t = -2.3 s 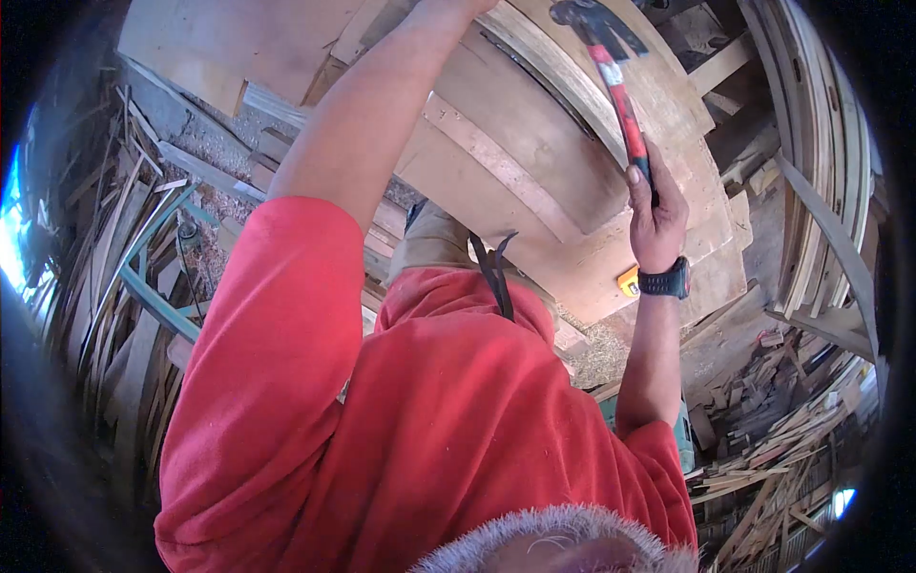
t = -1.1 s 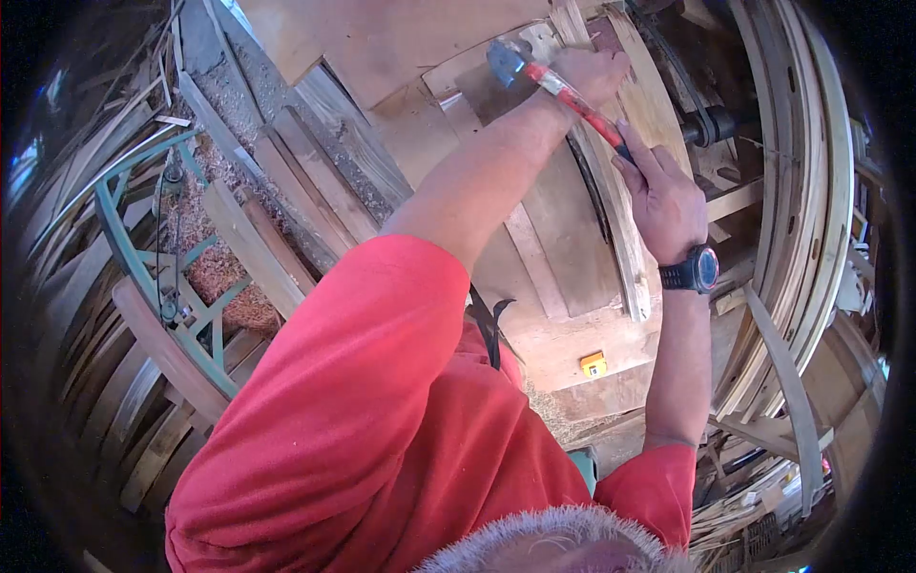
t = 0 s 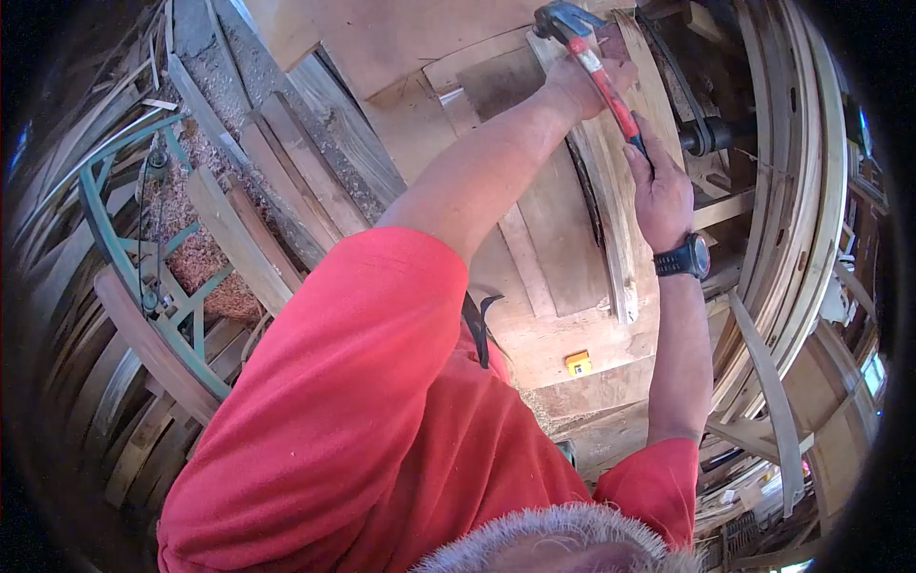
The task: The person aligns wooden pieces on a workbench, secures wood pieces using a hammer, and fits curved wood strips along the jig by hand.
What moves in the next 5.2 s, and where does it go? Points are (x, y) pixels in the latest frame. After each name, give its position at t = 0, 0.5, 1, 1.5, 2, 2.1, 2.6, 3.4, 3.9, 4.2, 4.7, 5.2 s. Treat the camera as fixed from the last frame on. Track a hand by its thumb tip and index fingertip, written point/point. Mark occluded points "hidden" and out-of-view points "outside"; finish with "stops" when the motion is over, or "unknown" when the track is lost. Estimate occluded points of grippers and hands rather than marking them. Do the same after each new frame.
red-handled claw hammer: (603, 83) (631, 71) (612, 89) (671, 124) (658, 257) (663, 281) (668, 331) (654, 320) (590, 113) (631, 172) (671, 332) (658, 338)
left hand: (616, 84)/(615, 77) (614, 84)/(611, 75) (617, 84)/(618, 78) (617, 75)/(616, 68) (626, 74)/(613, 66) (629, 76)/(615, 67) (616, 80)/(622, 60) (555, 109)/(554, 62) (558, 113)/(561, 73) (558, 111)/(562, 76) (546, 109)/(537, 71) (546, 157)/(540, 118)
right hand: (632, 151)/(638, 116) (651, 138)/(660, 106) (641, 148)/(645, 113) (668, 177)/(678, 149) (631, 306)/(641, 289) (632, 322)/(640, 307) (630, 355)/(637, 349) (614, 351)/(628, 339) (599, 179)/(617, 152) (626, 232)/(644, 213) (649, 357)/(660, 353) (634, 369)/(648, 364)

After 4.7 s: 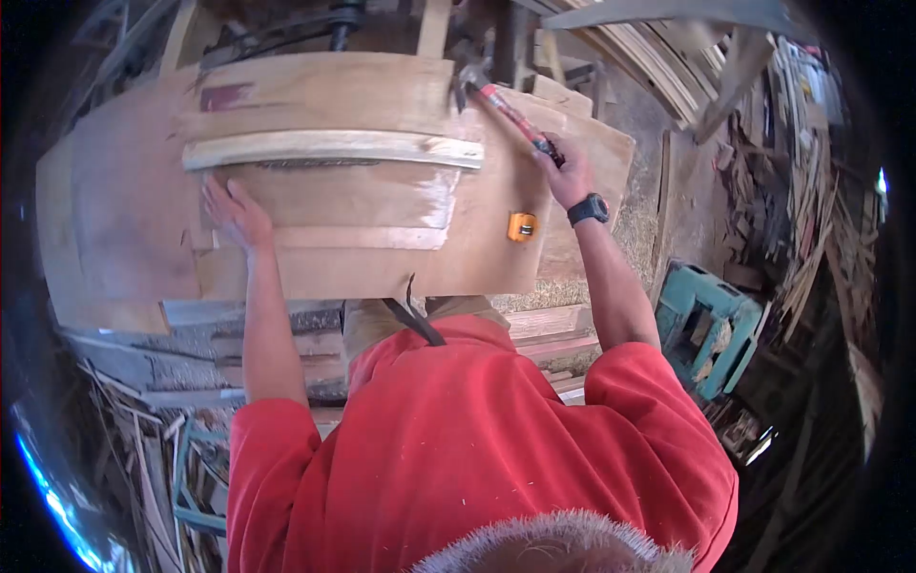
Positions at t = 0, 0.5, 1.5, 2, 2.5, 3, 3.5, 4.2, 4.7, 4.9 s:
red-handled claw hammer: (511, 115) (527, 130) (515, 126) (526, 137) stops
thick curved wood piece: (550, 54) (550, 54) (550, 54) (556, 66) (545, 57) (570, 66) (620, 105) (662, 134) (666, 167) (662, 180)
left hand: (235, 180)/(209, 176) (271, 191)/(240, 186) (349, 192)/(310, 198) (373, 180)/(331, 192) (371, 180)/(329, 191) (371, 182)/(331, 193) (368, 185)/(339, 190) (657, 178)/(652, 148) (659, 180)/(659, 157) (659, 189)/(664, 171)
right hand: (538, 150)/(545, 134) (558, 170)/(565, 151) (553, 164)/(559, 146) (586, 91)/(587, 78) (545, 74)/(545, 36) (571, 74)/(575, 37) (634, 132)/(646, 95) (671, 159)/(686, 129) (661, 186)/(682, 148) (649, 189)/(658, 160)

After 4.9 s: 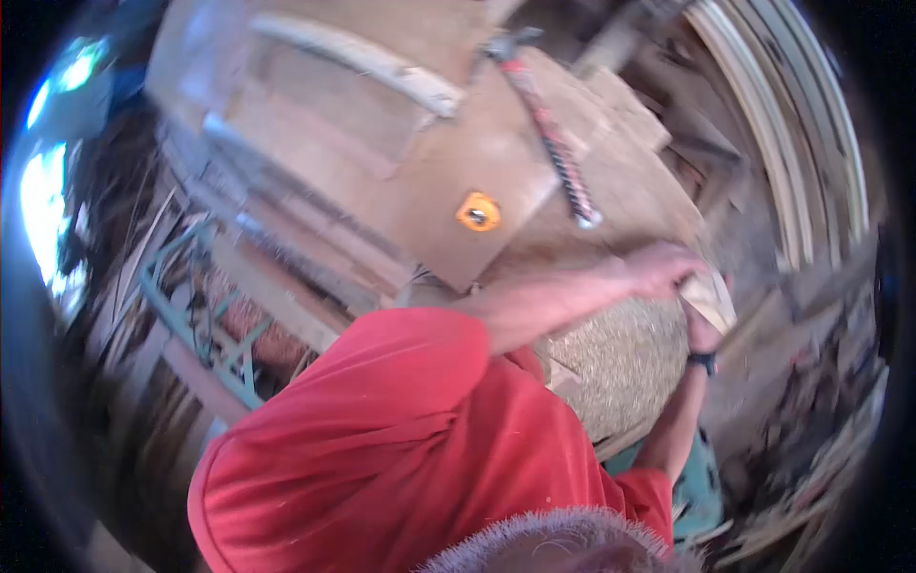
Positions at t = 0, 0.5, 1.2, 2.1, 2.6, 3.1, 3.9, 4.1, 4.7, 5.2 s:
thick curved wood piece: (707, 295) (694, 325) (684, 327) (722, 206) (717, 163) (643, 98) (675, 134) stops
left hand: (689, 295)/(710, 277) (678, 320)/(709, 312) (676, 333)/(705, 323) (765, 228)/(761, 193) (782, 190)/(775, 151) (680, 74)/(643, 40) (684, 213)/(680, 191) (685, 214)/(680, 192) (677, 206)/(668, 180) (677, 217)/(674, 185)
right hand: (685, 294)/(721, 270) (678, 304)/(697, 285) (662, 299)/(678, 288) (631, 388)/(635, 385) (658, 364)/(660, 358) (660, 352)/(663, 346) (686, 344)/(687, 340) (688, 336)/(688, 331) (672, 277)/(674, 274) (660, 242)/(666, 240)

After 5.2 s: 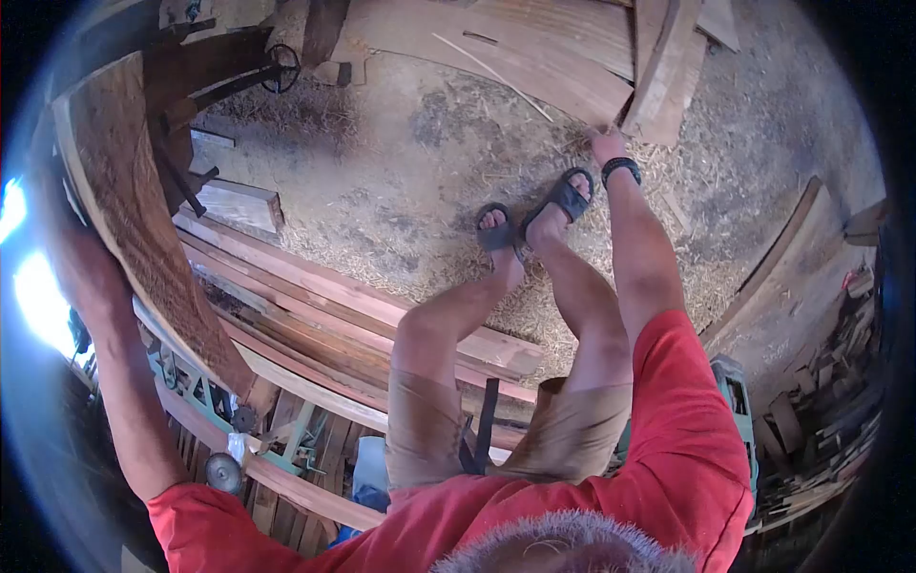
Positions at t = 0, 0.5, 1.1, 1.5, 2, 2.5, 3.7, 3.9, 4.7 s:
yellow tape measure: (85, 280) (85, 280) (85, 280) (85, 280) (85, 280) (85, 280) (81, 317) (82, 312) (64, 333)
thin curved plywood template with slot: (501, 60) (498, 67) (514, 131) (631, 272) (729, 296) (28, 324) (65, 255) (66, 250) (68, 247)
left hand: (54, 176)/(59, 109) (43, 165)/(57, 107) (59, 160)/(49, 127) unknown
right hand: (584, 125)/(600, 119) (589, 122)/(600, 122) (646, 236)/(655, 223) (754, 314)/(755, 286) (810, 478)/(811, 440) (756, 566)/(774, 502) (94, 325)/(59, 301) (90, 307)/(58, 286) (84, 320)/(57, 297)

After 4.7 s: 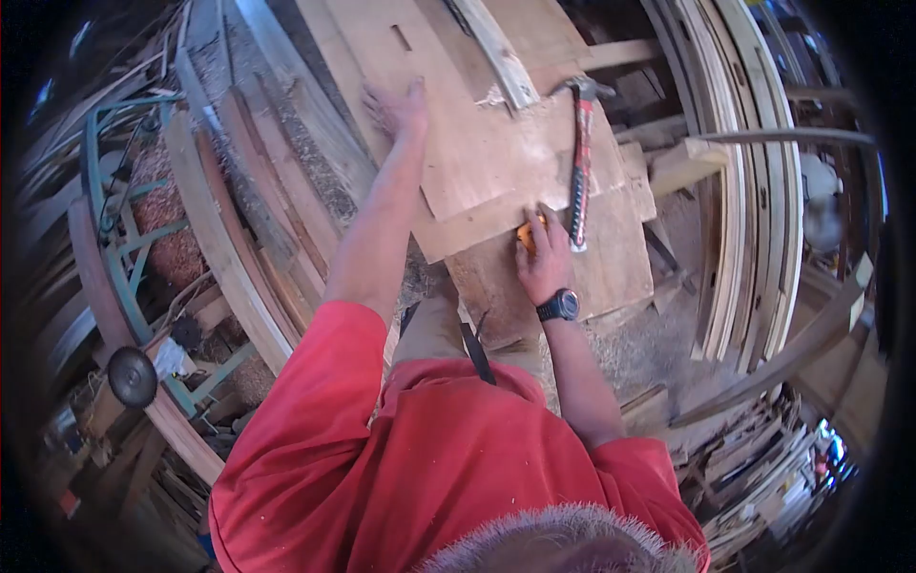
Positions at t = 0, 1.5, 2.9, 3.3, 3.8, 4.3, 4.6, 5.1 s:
thick curved wood piece: (684, 165) (712, 253) (589, 143) (578, 149) (582, 134) (569, 140) (550, 149) (564, 181)
left hand: (422, 80)/(367, 83) (423, 77)/(390, 66) (612, 183)/(593, 138) (554, 140)/(552, 131) (590, 125)/(576, 108) (562, 75)/(531, 63) (516, 62)/(467, 67) (513, 79)/(496, 68)
right hand: (527, 245)/(535, 209) (696, 253)/(732, 247) (582, 205)/(647, 135) (633, 218)/(659, 184) (646, 225)/(661, 187) (635, 250)/(645, 207) (610, 258)/(617, 212) (577, 250)/(602, 206)

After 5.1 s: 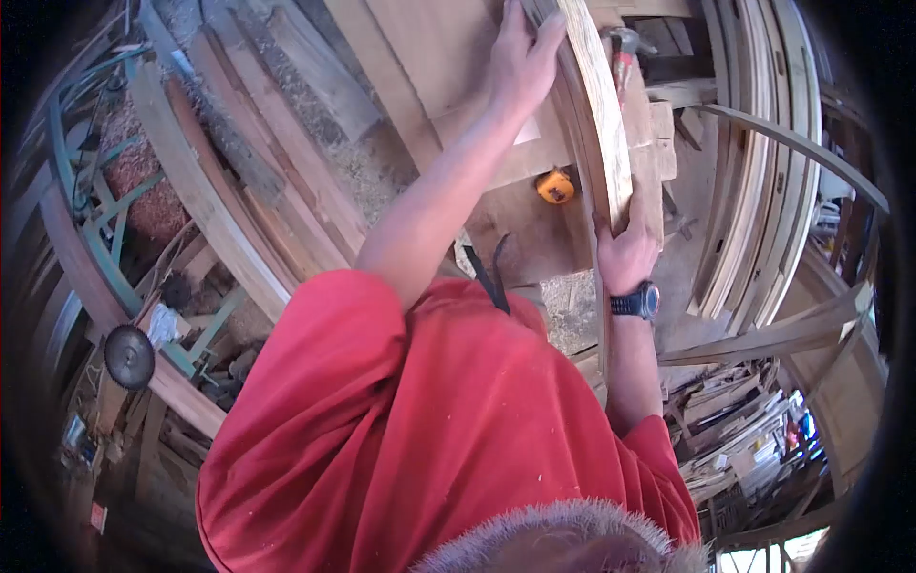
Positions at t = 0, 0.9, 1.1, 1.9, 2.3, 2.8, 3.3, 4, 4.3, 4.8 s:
thick curved wood piece: (604, 143) (584, 120) (565, 134) (561, 129) (564, 116) (564, 112) (563, 111) (573, 121) stops
left hand: (566, 28)/(540, 9) (559, 140)/(534, 89) (570, 63)/(510, 12) (560, 51)/(506, 6) (560, 33)/outside (556, 15)/outside outside outside stops
right hand: (606, 214)/(638, 174) (585, 210)/(620, 174) (568, 207)/(602, 166) (564, 211)/(592, 166) (569, 191)/(596, 150) (572, 188)/(600, 146) stops

